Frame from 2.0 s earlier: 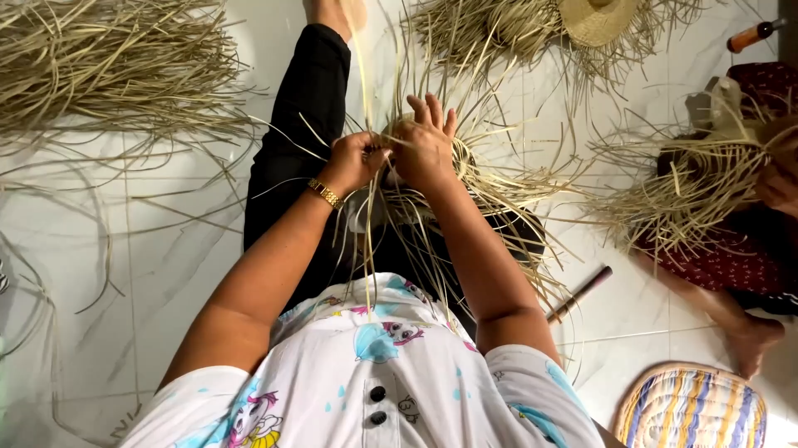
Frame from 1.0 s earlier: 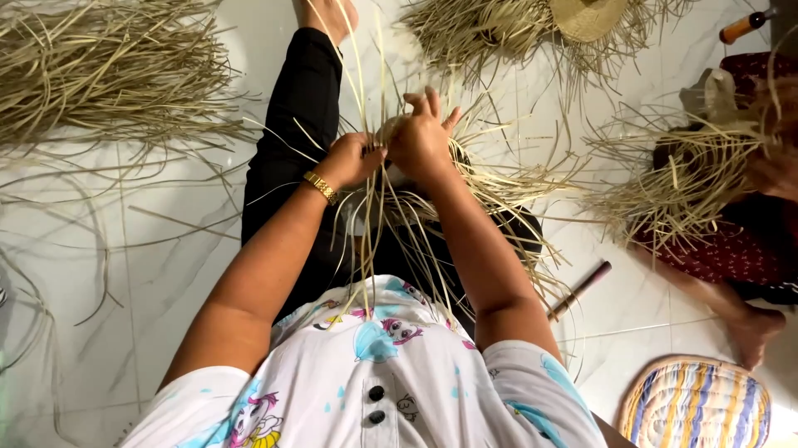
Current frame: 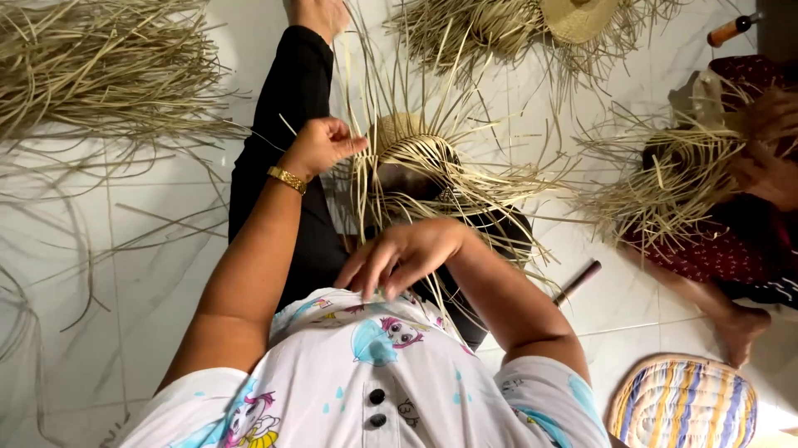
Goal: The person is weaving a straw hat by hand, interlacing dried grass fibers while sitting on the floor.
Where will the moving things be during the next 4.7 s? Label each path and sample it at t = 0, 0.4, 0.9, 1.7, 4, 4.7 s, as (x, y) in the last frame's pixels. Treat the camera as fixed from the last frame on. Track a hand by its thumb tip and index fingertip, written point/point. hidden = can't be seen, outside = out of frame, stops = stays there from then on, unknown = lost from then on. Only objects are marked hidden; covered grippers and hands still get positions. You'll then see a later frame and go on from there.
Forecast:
long straw strand: hidden hidden hidden hidden (263, 83) (420, 223)
left hand: (364, 143)/(346, 144) (355, 151)/(351, 155) (361, 146)/(352, 154) (361, 128)/(340, 150) (93, 219)/(92, 225) outside
right hand: (388, 295)/(367, 300) (378, 134)/(382, 114) (468, 147)/(472, 169) (436, 77)/(449, 85) outside (498, 118)/(509, 70)

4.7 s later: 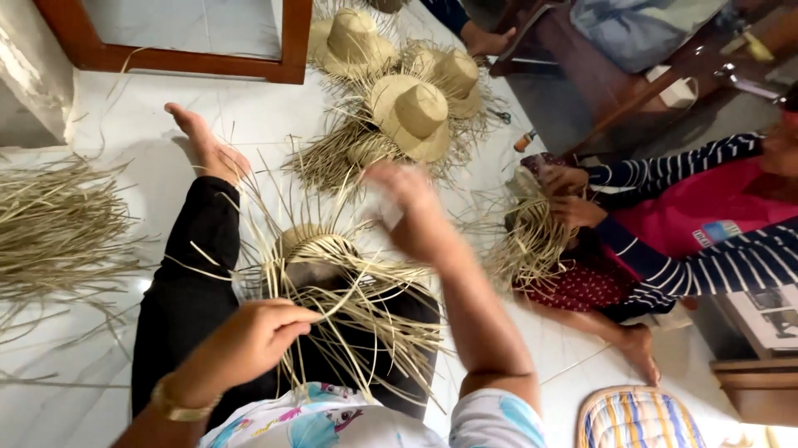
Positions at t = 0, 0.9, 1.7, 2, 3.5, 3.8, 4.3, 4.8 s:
long straw strand: (327, 319) (273, 308) (293, 299) (229, 278) (263, 252) hidden hidden hidden
left hand: (162, 105)/(200, 123) (154, 270)/(144, 246) (276, 326)/(242, 344) (124, 155)/(144, 144) (244, 250)/(247, 251) (259, 252)/(255, 254) (260, 255)/(258, 256) (261, 253)/(264, 254)
right hand: (368, 213)/(361, 176) (308, 338)/(309, 343) (330, 280)/(315, 273) (487, 184)/(482, 187) (279, 246)/(286, 245) (277, 246)/(282, 246) (284, 248)/(283, 240) (293, 266)/(284, 215)

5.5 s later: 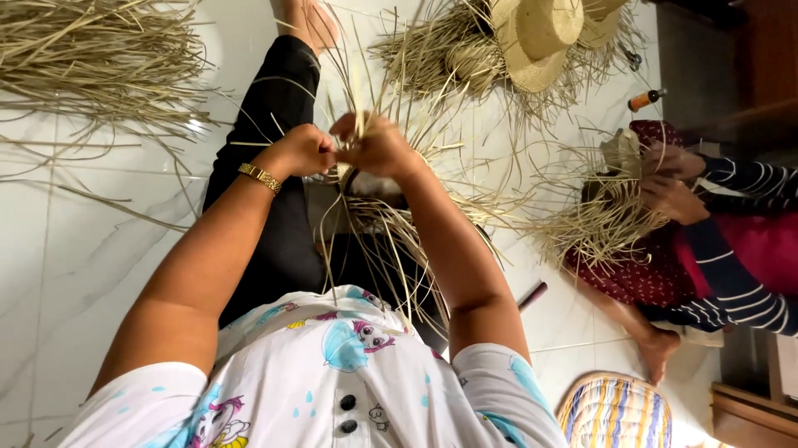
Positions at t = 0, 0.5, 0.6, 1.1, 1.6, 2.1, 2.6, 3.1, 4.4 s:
left hand: (329, 166)/(327, 166) (333, 159)/(332, 159) (334, 160)/(331, 160) (334, 157)/(334, 156) (335, 158)/(334, 161) (336, 161)/(337, 160) (345, 158)/(335, 163) (348, 160)/(334, 163) (356, 160)/(352, 159)
right hand: (338, 151)/(336, 136) (351, 151)/(354, 152) (340, 156)/(349, 151) (346, 152)/(345, 147) (345, 157)/(346, 163) (350, 149)/(345, 151) (358, 154)/(357, 153) (362, 162)/(358, 147) (379, 165)/(388, 165)

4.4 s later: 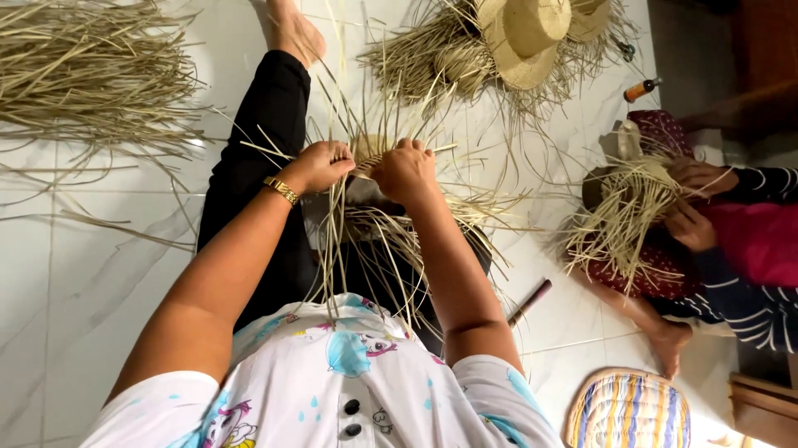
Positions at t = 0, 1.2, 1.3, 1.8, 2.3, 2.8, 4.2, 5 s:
left hand: (353, 168)/(349, 167) (356, 161)/(352, 165) (356, 161)/(353, 164) (358, 165)/(343, 166) (356, 164)/(346, 168) (352, 164)/(343, 165) (272, 139)/(271, 127) (320, 132)/(320, 126)
right hand: (376, 172)/(385, 171) (355, 173)/(367, 195) (361, 173)/(367, 193) (359, 188)/(362, 201) (416, 303)/(416, 306) (426, 326)/(419, 329) (353, 155)/(356, 153) (353, 155)/(355, 154)

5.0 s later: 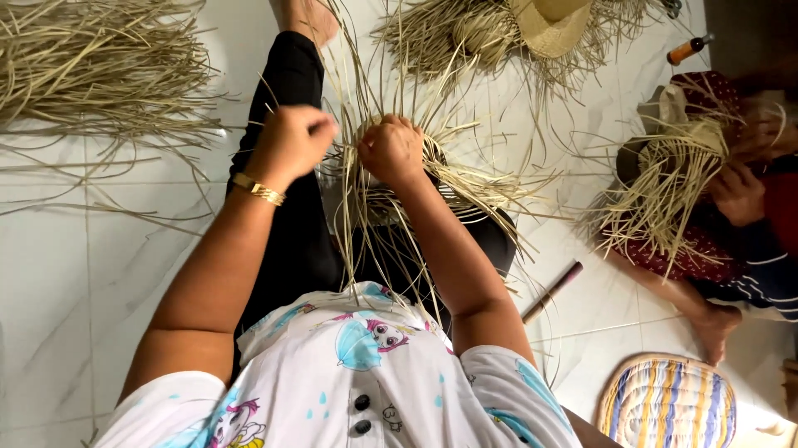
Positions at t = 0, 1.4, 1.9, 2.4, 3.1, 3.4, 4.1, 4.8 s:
left hand: (328, 122)/(327, 117) (341, 151)/(343, 152) (344, 151)/(343, 156) (344, 152)/(344, 149) (350, 152)/(347, 151) (354, 148)/(346, 158) (350, 146)/(341, 150) (351, 145)/(343, 149)
right hand: (363, 144)/(366, 143) (349, 167)/(347, 160) (353, 163)/(353, 151) (353, 143)/(355, 141) (362, 140)/(368, 137) (353, 179)/(367, 186) (398, 292)/(398, 292) (411, 295)/(408, 297)

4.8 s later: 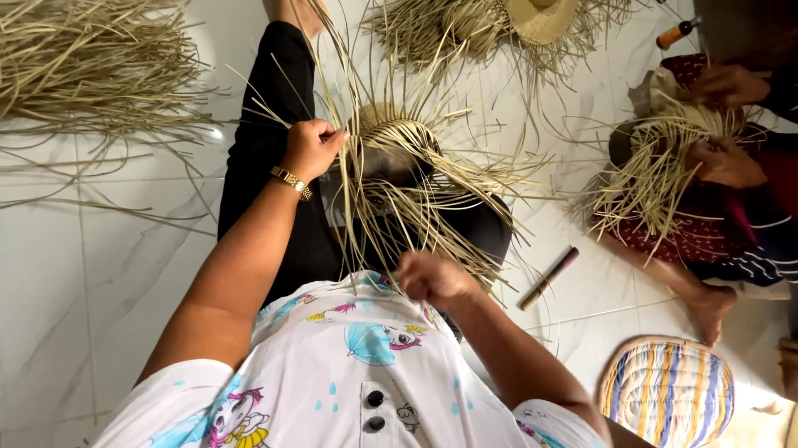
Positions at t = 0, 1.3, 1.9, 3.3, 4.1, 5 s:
left hand: (343, 136)/(335, 141) (367, 149)/(340, 152) (364, 142)/(339, 152) (358, 140)/(342, 145) (334, 143)/(325, 144) (333, 146)/(325, 140)
right hand: (408, 282)/(405, 284) (375, 155)/(376, 148) (363, 144)/(363, 140) (348, 152)/(338, 157) (401, 136)/(408, 136) (382, 144)/(380, 140)

